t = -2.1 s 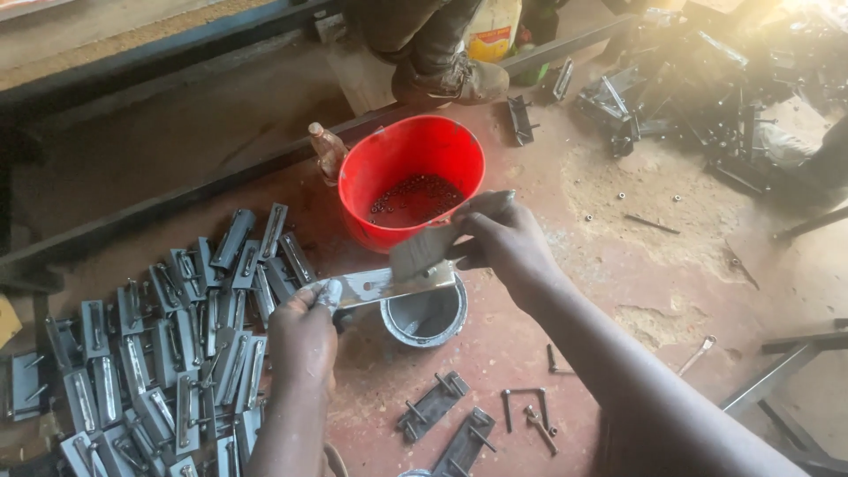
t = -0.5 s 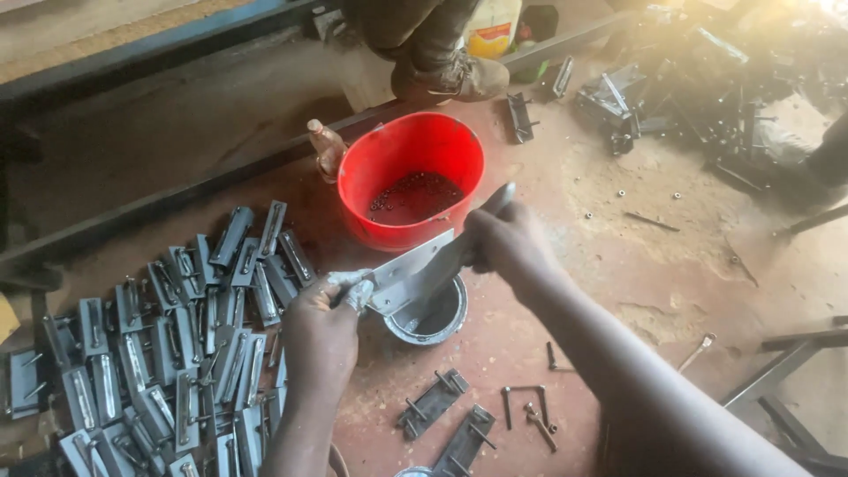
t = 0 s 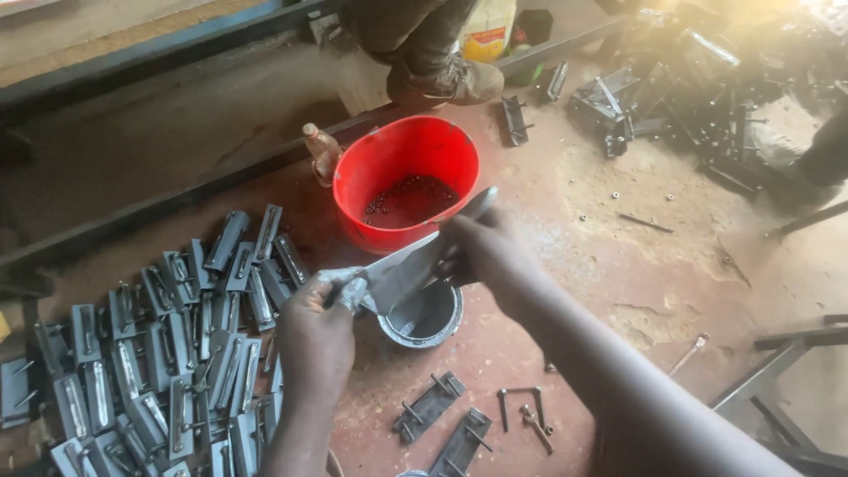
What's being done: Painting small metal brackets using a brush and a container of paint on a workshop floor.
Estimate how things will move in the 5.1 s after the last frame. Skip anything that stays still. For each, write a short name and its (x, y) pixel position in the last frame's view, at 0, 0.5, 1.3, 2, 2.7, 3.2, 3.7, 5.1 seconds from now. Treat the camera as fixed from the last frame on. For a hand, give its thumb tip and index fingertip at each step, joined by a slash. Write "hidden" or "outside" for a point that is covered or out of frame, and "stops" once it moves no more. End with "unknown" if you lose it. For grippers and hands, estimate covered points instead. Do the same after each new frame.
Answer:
paint brush: (435, 252) (506, 212) (478, 224) (479, 213) (436, 224) (500, 197) (487, 197) (435, 210)
metal angle bracket: (378, 273) (360, 275) (355, 272) (355, 266) (380, 277) (357, 274) (361, 276) (393, 306)
left hand: (356, 289)/(366, 277) (309, 282)/(316, 279) (300, 275)/(303, 273) (309, 274)/(311, 270) (325, 284)/(337, 278) (307, 300)/(303, 260) (332, 307)/(349, 285) (345, 289)/(348, 279)
right hand: (445, 229)/(434, 235) (516, 222)/(476, 246) (501, 203)/(494, 200) (492, 201)/(482, 205) (448, 209)/(440, 210) (505, 180)/(498, 188) (502, 180)/(494, 183) (449, 192)/(439, 192)

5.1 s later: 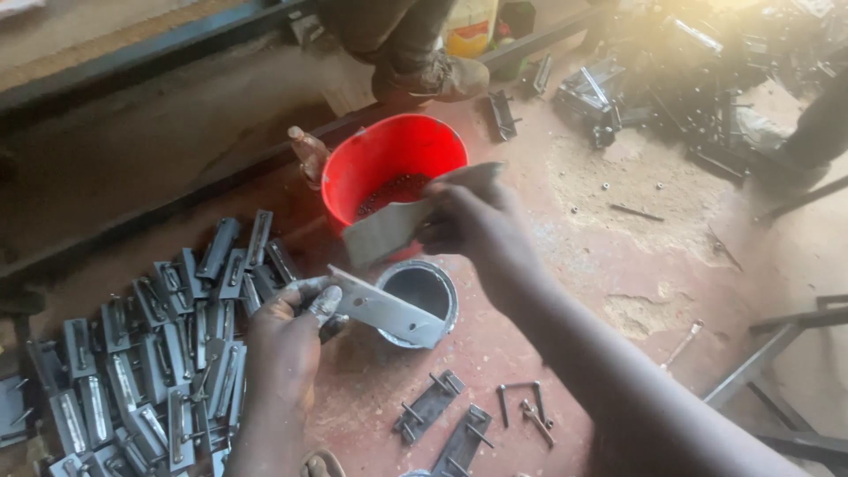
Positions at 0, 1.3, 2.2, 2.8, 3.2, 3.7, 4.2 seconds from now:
paint brush: (421, 212) (479, 253) (552, 385) (529, 274) (461, 258) (446, 266) (440, 276)
metal angle bracket: (384, 310) (339, 285) (374, 276) (386, 297) stops
square U-bolt: (519, 388) (519, 388) (510, 384) (468, 261) (428, 284) (415, 295) (411, 301)
left hand: (335, 294)/(338, 284) (282, 291)/(282, 283) (322, 273)/(328, 268) (338, 290)/(344, 278) (338, 289)/(345, 272) (334, 287)/(339, 271) (333, 280)/(339, 269)
right hand: (435, 194)/(424, 194) (455, 231)/(453, 238) (520, 380)/(516, 376) (477, 252)/(471, 243) (437, 267)/(431, 264) (429, 272)/(419, 269) (422, 288)/(415, 281)

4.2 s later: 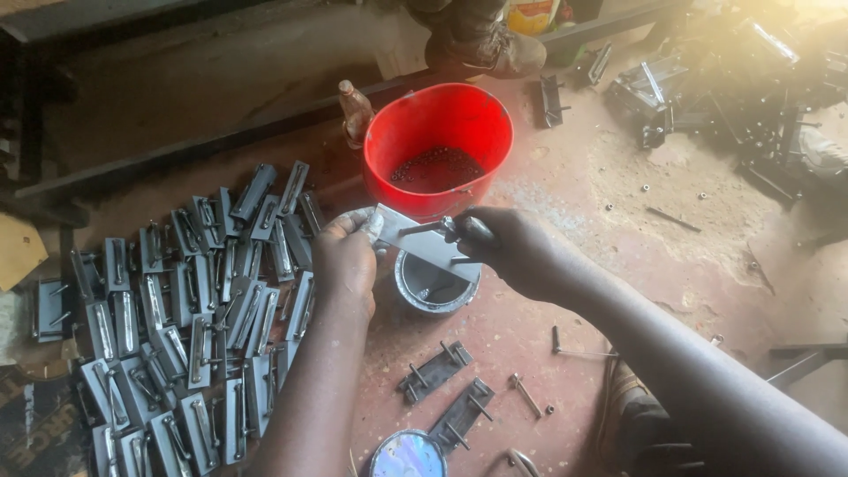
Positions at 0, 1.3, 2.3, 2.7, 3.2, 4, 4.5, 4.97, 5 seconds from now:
paint brush: (480, 232) (506, 196) (512, 280) (470, 310) (504, 239) (445, 258) (459, 247) (524, 187) (525, 185)
metal angle bracket: (427, 244) (458, 258) (458, 230) (431, 233) (389, 249) (393, 269) (403, 277) (374, 225) (374, 216)
left hand: (376, 221)/(382, 212) (433, 230)/(439, 225) (443, 274)/(447, 287) (454, 233)/(454, 268) (396, 259)/(371, 287) (404, 268)/(351, 294) (391, 279)/(365, 301) (411, 257)/(340, 239) (412, 246)/(339, 227)
right hand: (461, 239)/(454, 234) (484, 211)/(484, 205) (475, 241)/(474, 241) (434, 262)/(436, 261) (499, 200)/(495, 240) (443, 256)/(453, 251) (453, 260)/(443, 239) (533, 160)/(527, 187) (536, 156)/(525, 185)

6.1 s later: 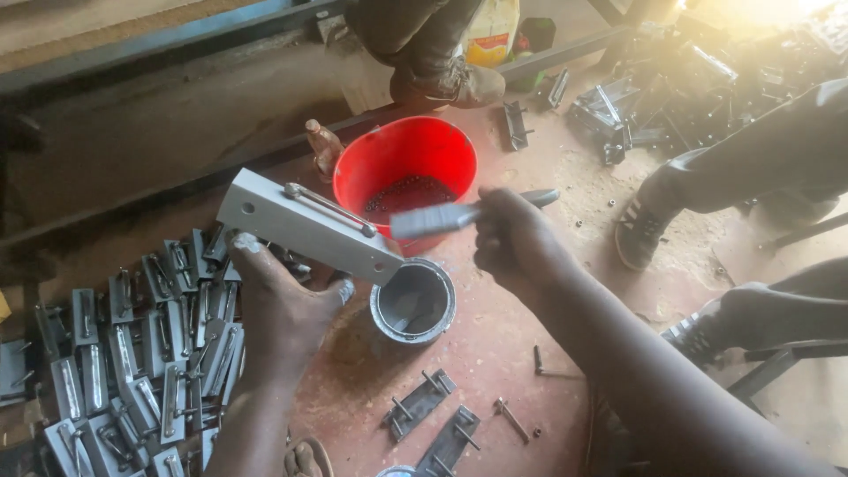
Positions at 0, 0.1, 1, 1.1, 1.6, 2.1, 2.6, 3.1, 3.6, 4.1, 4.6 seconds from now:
paint brush: (474, 212) (463, 221) (493, 330) (494, 357) (555, 380) (527, 309) (517, 263) (507, 266) (498, 272) (500, 281) (525, 286)
metal angle bracket: (311, 228) (316, 226) (341, 238) (353, 243) (334, 235) (375, 253) (406, 271) (418, 273) (423, 277) (426, 263) hidden
square U-bolt: (562, 374) (562, 374) (562, 374) (562, 374) (524, 352) (468, 316) (455, 276) (439, 281) (433, 286) (408, 276) hidden
left hand: (344, 281)/(258, 221) (339, 276)/(257, 216) (367, 279)/(301, 242) (381, 286)/(312, 245) (374, 277)/(296, 236) (385, 299)/(333, 242) (407, 321)/(376, 259) (408, 323)/(386, 261) (411, 334)/(393, 266) (422, 311)/(389, 250) (439, 324)/(420, 292)
right hand: (477, 194)/(490, 210) (462, 208)/(480, 221) (487, 340)/(497, 342) (492, 370)/(499, 369) (566, 389)/(568, 381) (510, 288)/(516, 279) (481, 248)/(460, 228) (460, 238)/(444, 238) (446, 254)/(436, 243) (431, 275)/(442, 257) (459, 315)/(445, 290)

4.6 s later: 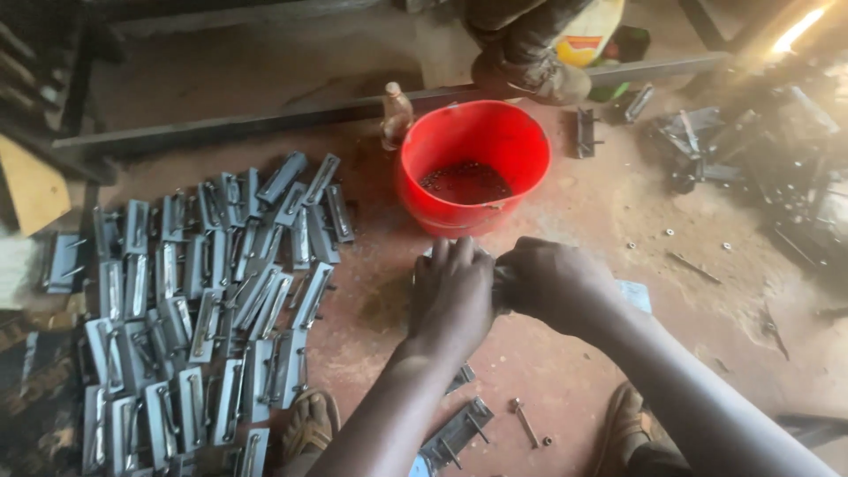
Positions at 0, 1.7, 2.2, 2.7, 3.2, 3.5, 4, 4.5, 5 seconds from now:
paint brush: (590, 288) hidden (520, 407) (523, 408) (600, 457) (556, 416) (577, 412) (586, 375) (565, 365)
metal angle bracket: (456, 433) (456, 433) (452, 434) (459, 424) (522, 402) (504, 350) (521, 337) (553, 302) (530, 290)
square U-bolt: hidden hidden hidden hidden (501, 363) (482, 346) (489, 340) (429, 272) (431, 420)
right hand: (514, 301)/(503, 275) (514, 368)/(512, 361) (481, 432)/(476, 416) (484, 427)/(480, 421) (514, 407)/(516, 406) (496, 358)/(492, 362) (494, 356)/(504, 349) (542, 309)/(539, 316) (524, 295)/(516, 308)

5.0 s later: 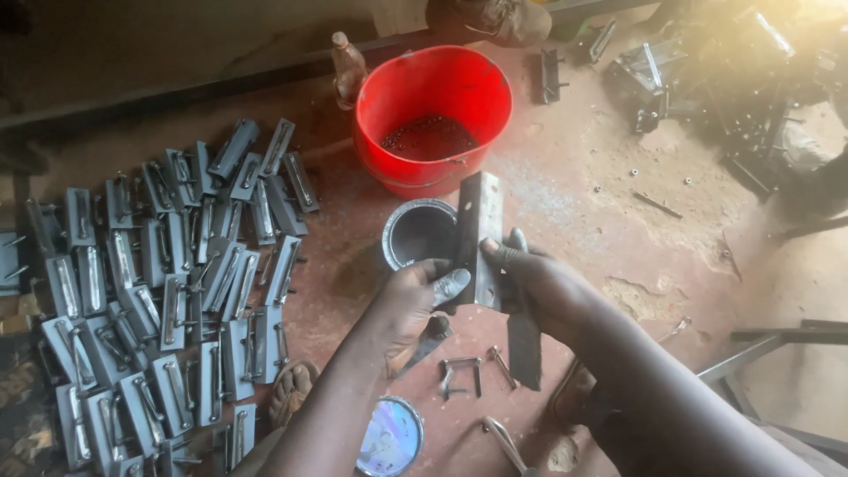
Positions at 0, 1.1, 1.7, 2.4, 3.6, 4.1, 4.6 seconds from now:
paint brush: (522, 311) (434, 241) (425, 238) (484, 203) (508, 173) (463, 203) (452, 214)
metal angle bracket: (480, 241) (351, 197) (350, 200) (379, 231) (393, 234) (383, 248) (409, 228)
left hand: (471, 278)/(464, 279) (329, 228)/(332, 221) (325, 228)/(336, 220) (338, 244)/(342, 236) (336, 245)/(336, 246) (357, 239)/(358, 246) (372, 228)/(367, 239)
right hand: (478, 247)/(474, 261) (439, 241)/(436, 232) (427, 237)/(423, 230) (524, 176)/(505, 196) (537, 148)/(530, 161) (500, 184)/(483, 185) (492, 190)/(478, 191)

